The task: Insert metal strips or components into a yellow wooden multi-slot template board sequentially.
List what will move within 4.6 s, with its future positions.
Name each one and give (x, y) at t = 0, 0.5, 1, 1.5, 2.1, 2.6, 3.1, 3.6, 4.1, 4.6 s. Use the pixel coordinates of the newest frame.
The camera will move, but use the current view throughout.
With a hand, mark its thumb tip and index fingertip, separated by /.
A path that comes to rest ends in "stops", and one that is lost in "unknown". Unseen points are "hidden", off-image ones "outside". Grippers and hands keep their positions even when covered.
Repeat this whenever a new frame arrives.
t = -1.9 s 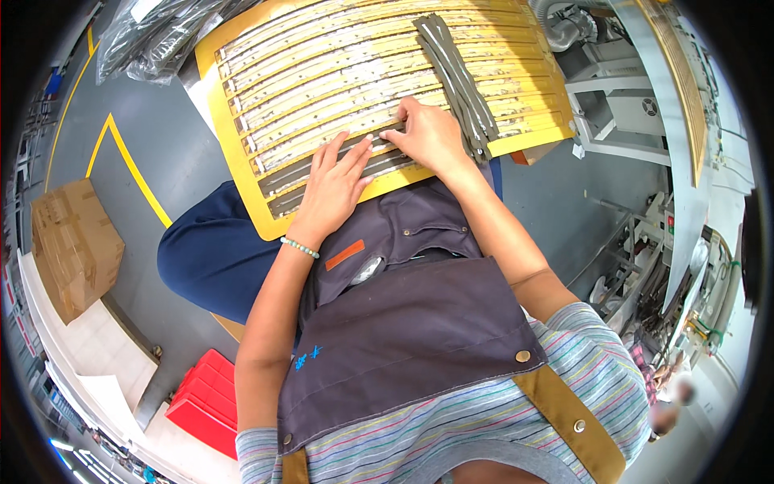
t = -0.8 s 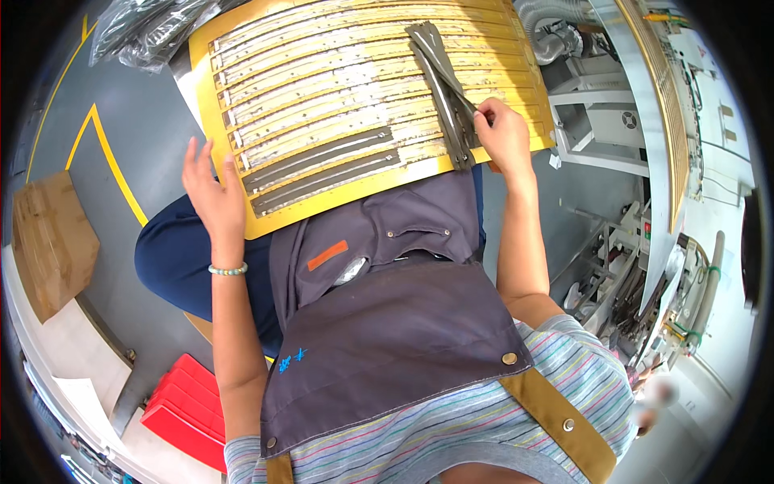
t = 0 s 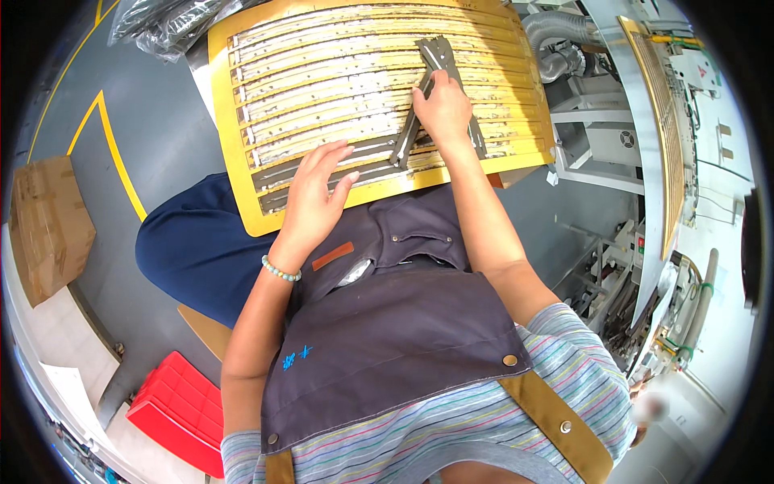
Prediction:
dark gray zipper strip: (414, 121) (386, 147) (332, 183) (318, 140) (315, 142) (317, 143) (325, 138) stops
left hand: (354, 178)/(350, 150) (329, 152)/(331, 142) (299, 187)/(291, 172) (260, 154)/(254, 155) (249, 155)/(228, 148) (260, 153)/(234, 151) (262, 152)/(237, 151) (261, 155)/(231, 147) (346, 165)/(348, 136) (363, 162)/(367, 133)
right hand: (416, 90)/(435, 81) (388, 154)/(376, 145) (322, 187)/(325, 188) (303, 142)/(312, 144) (306, 141)/(315, 143) (307, 140)/(314, 142) (343, 130)/(351, 126) (343, 129)/(351, 126) (378, 122)/(381, 109) (380, 122)/(384, 112)

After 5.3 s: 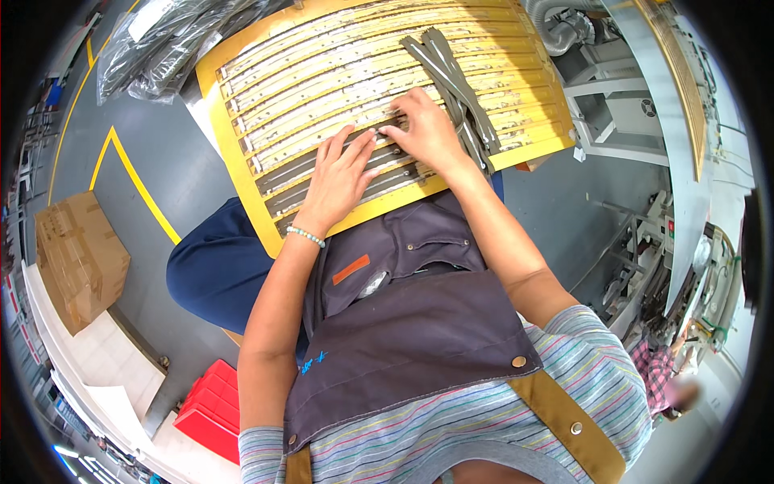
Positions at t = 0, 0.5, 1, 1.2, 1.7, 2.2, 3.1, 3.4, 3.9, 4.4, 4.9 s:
dark gray zipper strip: hidden (460, 126) (383, 173) (373, 211) (336, 196) (316, 138) (316, 137) (320, 138) stops
left hand: (376, 173)/(374, 141) (403, 161)/(404, 130) (362, 172)/(368, 129) (360, 217)/(374, 211) (320, 207)/(309, 196) (260, 163)/(257, 163) (255, 160)/(242, 156) (269, 156)/(238, 157) stops
right hand: (389, 122)/(397, 109) (467, 118)/(468, 112) (429, 209)/(411, 205) (422, 211)/(407, 216) (326, 200)/(317, 191) (315, 137)/(319, 137) (321, 133)/(328, 134) (320, 134)/(329, 134) (326, 129)/(337, 128) stops

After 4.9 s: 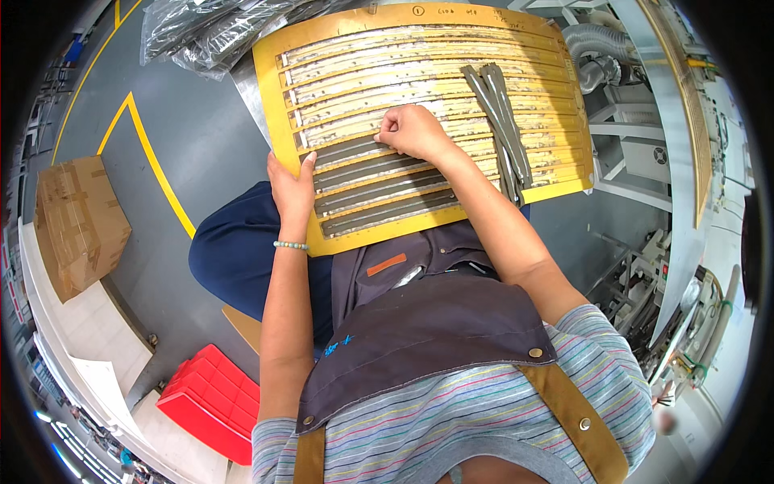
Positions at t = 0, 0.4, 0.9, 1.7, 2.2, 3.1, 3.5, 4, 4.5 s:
dark gray zipper strip: hidden hidden hidden (502, 130) (511, 116) (369, 129) (369, 124) stops
left hand: (313, 155)/(274, 150) (381, 174)/(377, 148) (403, 172)/(403, 142) (441, 163)/(446, 134) (310, 189)/(311, 162) (296, 144)/(296, 144) (296, 139)/(293, 141) (297, 136)/(296, 138) (304, 140)/(291, 139)
right hand: (376, 139)/(387, 140) (415, 135)/(425, 128) (424, 131)/(430, 123) (489, 110)/(496, 109) (501, 90)/(500, 90) (401, 126)/(404, 130) (400, 116)/(405, 122) stops

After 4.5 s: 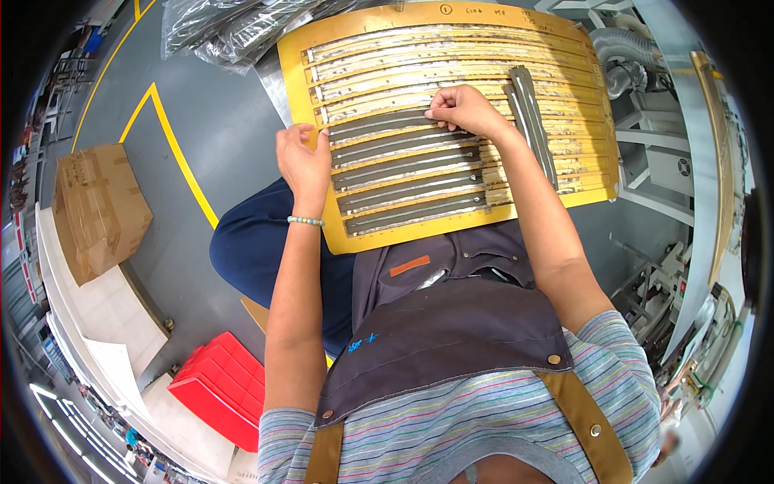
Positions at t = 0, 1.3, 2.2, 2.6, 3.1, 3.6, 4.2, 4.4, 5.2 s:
dark gray zipper strip: hidden hidden hidden (532, 140) (530, 134) (533, 127) (401, 164) (392, 121) (382, 103)
left hand: (328, 137)/(315, 135) (327, 131)/(283, 119) (430, 146)/(433, 119) (456, 140)/(462, 114) (362, 155)/(368, 131) (419, 167)/(422, 148) (349, 170)/(346, 163) (333, 129)/(332, 125) (318, 112)/(314, 111)
right hand: (426, 115)/(434, 118) (426, 110)/(435, 112) (456, 99)/(474, 99) (525, 131)/(530, 134) (521, 112)/(531, 109) (537, 109)/(533, 115) (386, 166)/(392, 169) (377, 120)/(387, 126) (360, 102)/(372, 104)

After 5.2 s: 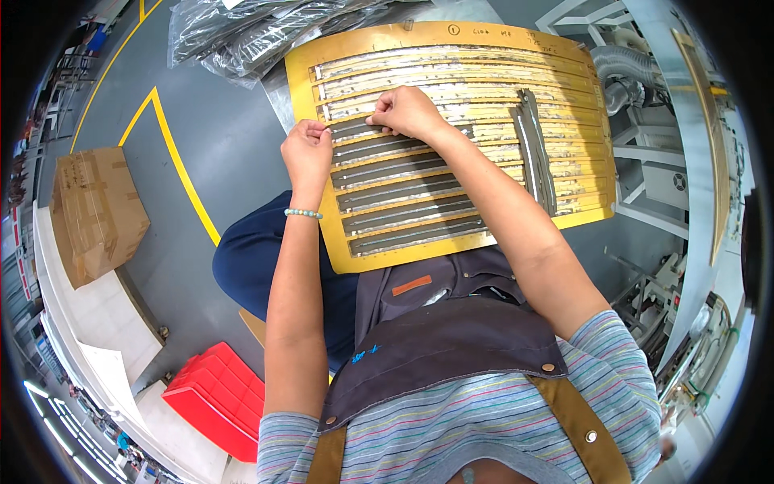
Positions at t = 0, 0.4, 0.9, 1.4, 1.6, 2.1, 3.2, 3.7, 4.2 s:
left hand: (326, 130)/(322, 129) (325, 132)/(322, 131) (335, 130)/(287, 115) (333, 130)/(287, 114) (332, 129)/(286, 115) (330, 129)/(286, 115) (452, 143)/(458, 117) (456, 145)/(465, 118) (313, 164)/(316, 144)
right hand: (368, 122)/(380, 124) (368, 121)/(378, 124) (368, 124)/(382, 126) (425, 112)/(435, 112) (424, 112)/(433, 112) (425, 111)/(435, 112) (521, 158)/(528, 152) (522, 149)/(530, 143) (529, 146)/(533, 148)

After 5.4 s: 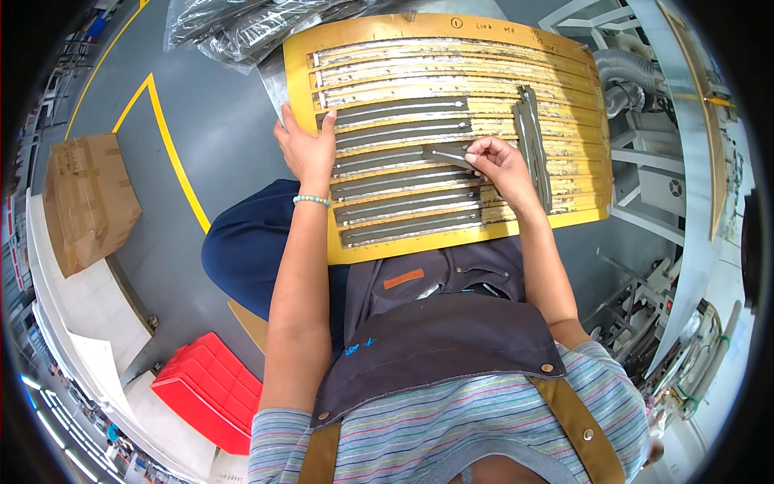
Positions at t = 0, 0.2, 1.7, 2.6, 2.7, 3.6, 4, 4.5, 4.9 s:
dark gray zipper strip: (472, 160) (472, 160) (401, 130) (388, 90) stops
left hand: (333, 114)/(283, 106) (334, 115)/(284, 107) (324, 128)/(323, 126) (317, 99)/(316, 100) (317, 99)/(316, 100) (320, 99)/(302, 95) (319, 94)/(273, 88) (329, 96)/(282, 81) (328, 98)/(281, 79)
right hand: (467, 156)/(469, 153) (466, 157)/(467, 154) (418, 130)/(423, 136) (392, 86)/(399, 90) stops

